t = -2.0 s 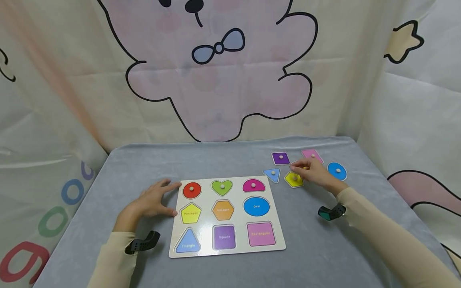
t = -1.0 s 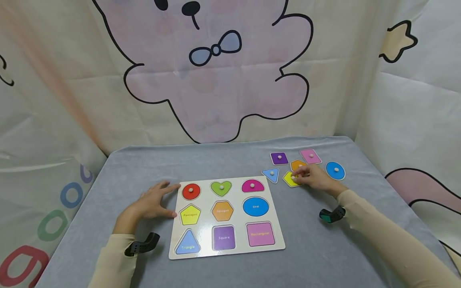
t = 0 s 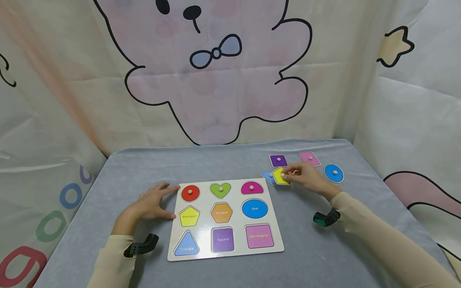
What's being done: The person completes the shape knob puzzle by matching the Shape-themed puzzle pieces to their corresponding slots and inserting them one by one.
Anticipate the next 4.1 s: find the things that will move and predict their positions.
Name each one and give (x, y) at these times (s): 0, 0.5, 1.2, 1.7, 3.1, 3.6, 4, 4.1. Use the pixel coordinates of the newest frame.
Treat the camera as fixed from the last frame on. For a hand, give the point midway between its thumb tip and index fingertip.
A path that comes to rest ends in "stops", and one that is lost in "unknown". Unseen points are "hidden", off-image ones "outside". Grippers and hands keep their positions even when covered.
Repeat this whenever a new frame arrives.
yellow pentagon puzzle piece: (282, 176) (269, 179) (251, 183) (243, 186) (221, 202) (210, 206) (197, 213) (196, 214)
right hand: (286, 176) (273, 180) (255, 184) (246, 186) (223, 202) (213, 207) (200, 214) (198, 215)

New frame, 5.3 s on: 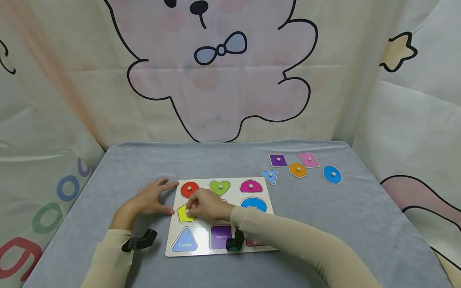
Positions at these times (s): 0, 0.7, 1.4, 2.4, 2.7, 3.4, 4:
right hand: (188, 215) (193, 211) (221, 194) (257, 171) (264, 170) (278, 171) (295, 168)

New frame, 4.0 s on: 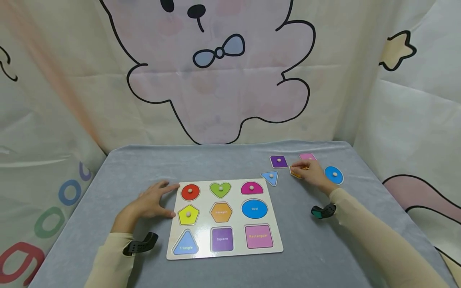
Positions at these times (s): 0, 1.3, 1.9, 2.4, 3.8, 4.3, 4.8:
orange hexagon puzzle piece: (297, 171) (297, 170) (289, 169) (277, 173) (256, 187) (249, 190) (241, 196)
right hand: (296, 169) (302, 170) (295, 170) (283, 173) (260, 188) (253, 192) (243, 197)

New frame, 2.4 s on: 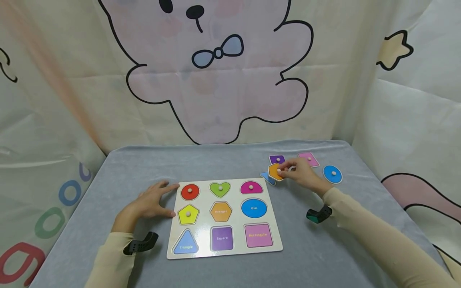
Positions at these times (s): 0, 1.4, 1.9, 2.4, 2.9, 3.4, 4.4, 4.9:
orange hexagon puzzle piece: (277, 172) (255, 186) (249, 189) (240, 195) (232, 200) (223, 206) (218, 211) (220, 211)
right hand: (282, 173) (260, 188) (252, 192) (243, 196) (234, 201) (226, 208) (220, 214) (222, 212)

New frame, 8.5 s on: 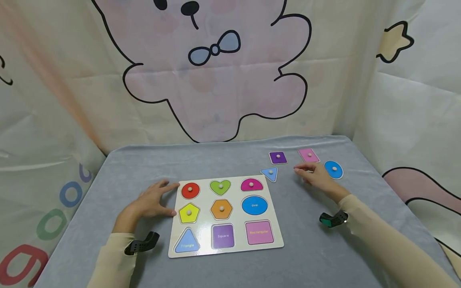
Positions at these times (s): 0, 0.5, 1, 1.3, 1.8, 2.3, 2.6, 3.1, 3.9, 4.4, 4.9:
blue oval puzzle piece: (333, 170) (333, 170) (333, 170) (333, 170) (332, 169) (333, 169) (332, 169) (332, 169) (326, 171) (318, 171) (309, 169)
right hand: (299, 170) (312, 168) (327, 165) (331, 168) (336, 167) (338, 168) (337, 168) (338, 167) (332, 171) (325, 171) (317, 169)

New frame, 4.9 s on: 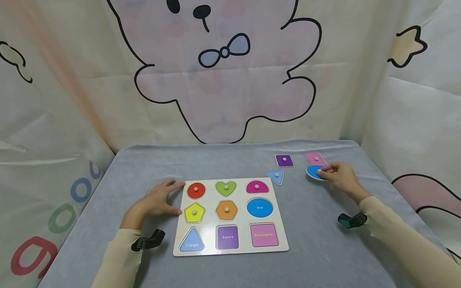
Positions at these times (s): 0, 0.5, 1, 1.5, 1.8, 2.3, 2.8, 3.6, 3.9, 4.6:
blue oval puzzle piece: (317, 173) (311, 174) (302, 177) (293, 181) (288, 183) (278, 191) (269, 197) (259, 206) stops
right hand: (324, 173) (318, 176) (308, 178) (299, 182) (294, 184) (284, 192) (273, 199) (261, 210) stops

